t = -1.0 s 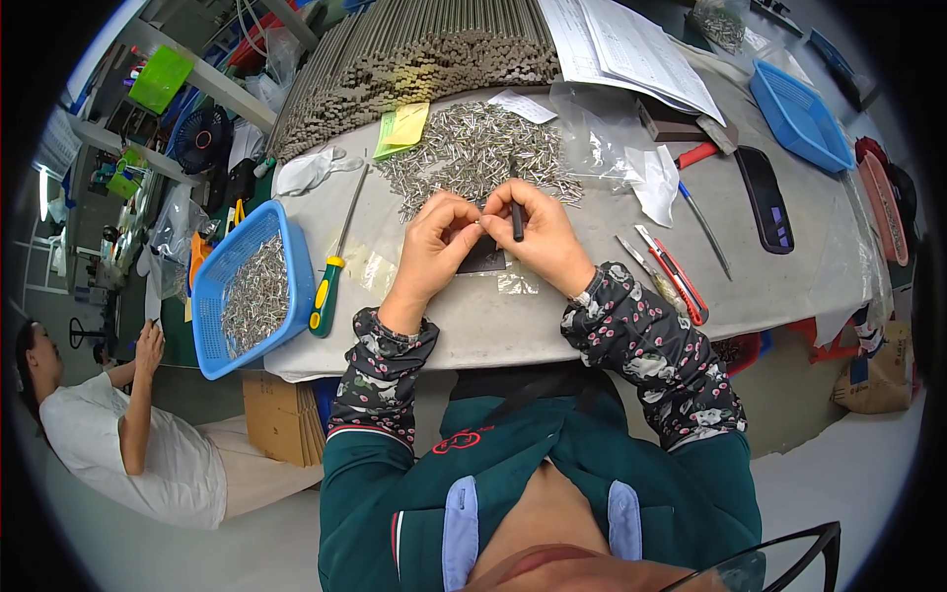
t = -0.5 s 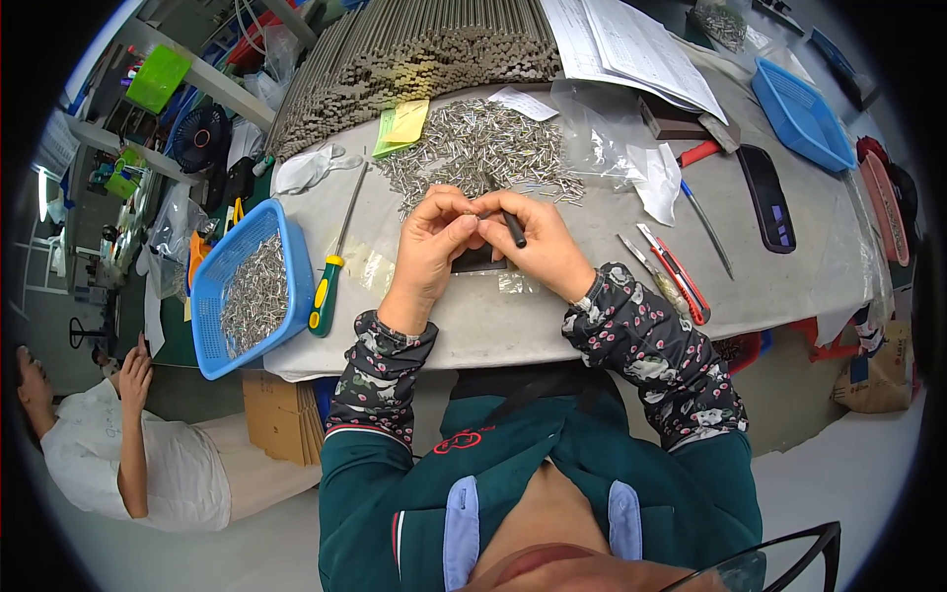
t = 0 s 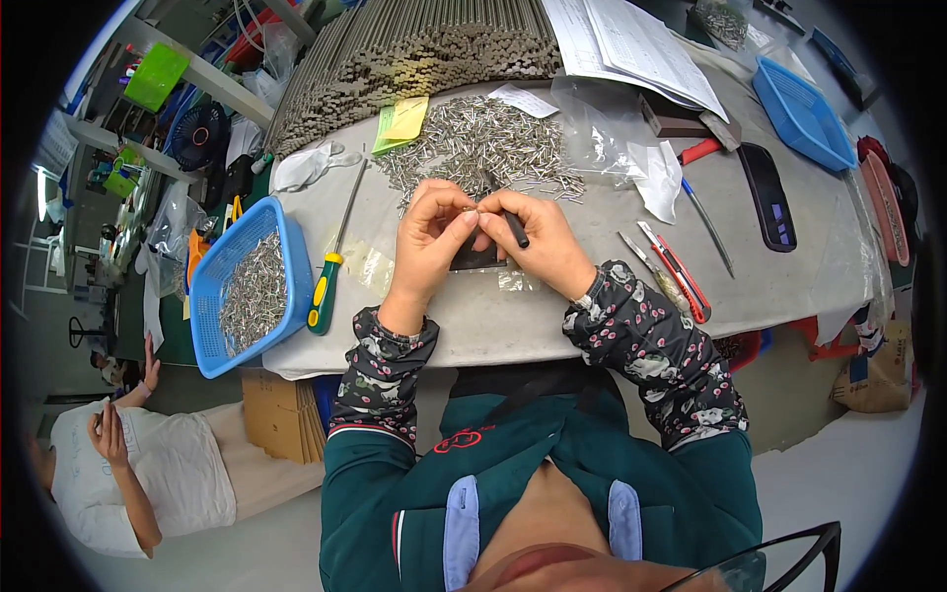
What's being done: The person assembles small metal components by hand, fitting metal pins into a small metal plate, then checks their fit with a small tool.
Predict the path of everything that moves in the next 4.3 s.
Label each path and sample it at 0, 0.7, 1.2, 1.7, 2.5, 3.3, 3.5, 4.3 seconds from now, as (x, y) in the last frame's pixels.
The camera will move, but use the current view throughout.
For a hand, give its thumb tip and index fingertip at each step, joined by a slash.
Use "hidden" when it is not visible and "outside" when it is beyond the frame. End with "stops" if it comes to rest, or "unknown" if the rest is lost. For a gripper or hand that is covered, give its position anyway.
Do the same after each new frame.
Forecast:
black drill bit: (509, 218) (515, 213) (520, 212) stops
left hand: (472, 215)/(470, 206) (473, 221)/(471, 211) (477, 216)/(475, 207) (481, 218)/(479, 208) (473, 213)/(481, 206) (474, 216)/(483, 212) (475, 216)/(483, 211) (453, 221)/(456, 214)
right hand: (482, 219)/(479, 222) (487, 213)/(485, 217) (490, 210)/(488, 217) (491, 211)/(491, 217) (492, 207)/(493, 209) (491, 213)/(494, 218) (491, 213)/(494, 218) (492, 203)/(492, 214)

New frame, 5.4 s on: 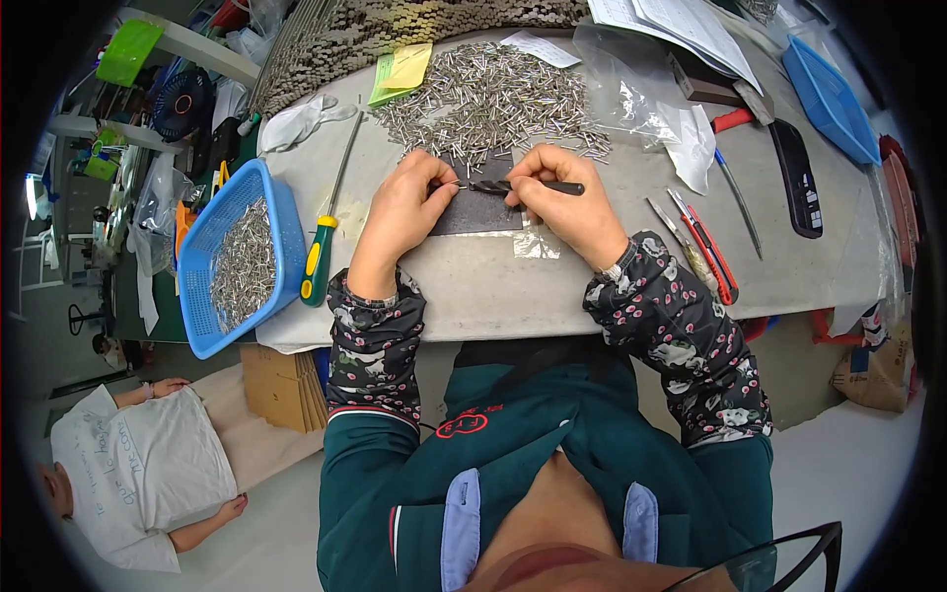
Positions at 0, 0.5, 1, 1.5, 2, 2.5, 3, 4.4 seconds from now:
black drill bit: (527, 186) (524, 186) (521, 186) (518, 186) (513, 184) (508, 187) (508, 186) (484, 213)
left hand: (451, 188)/(448, 182) (451, 188)/(447, 182) (447, 188)/(443, 182) (445, 187)/(440, 181) (440, 188)/(437, 181) (438, 190)/(436, 182) (436, 190)/(432, 183) (209, 241)/(205, 235)

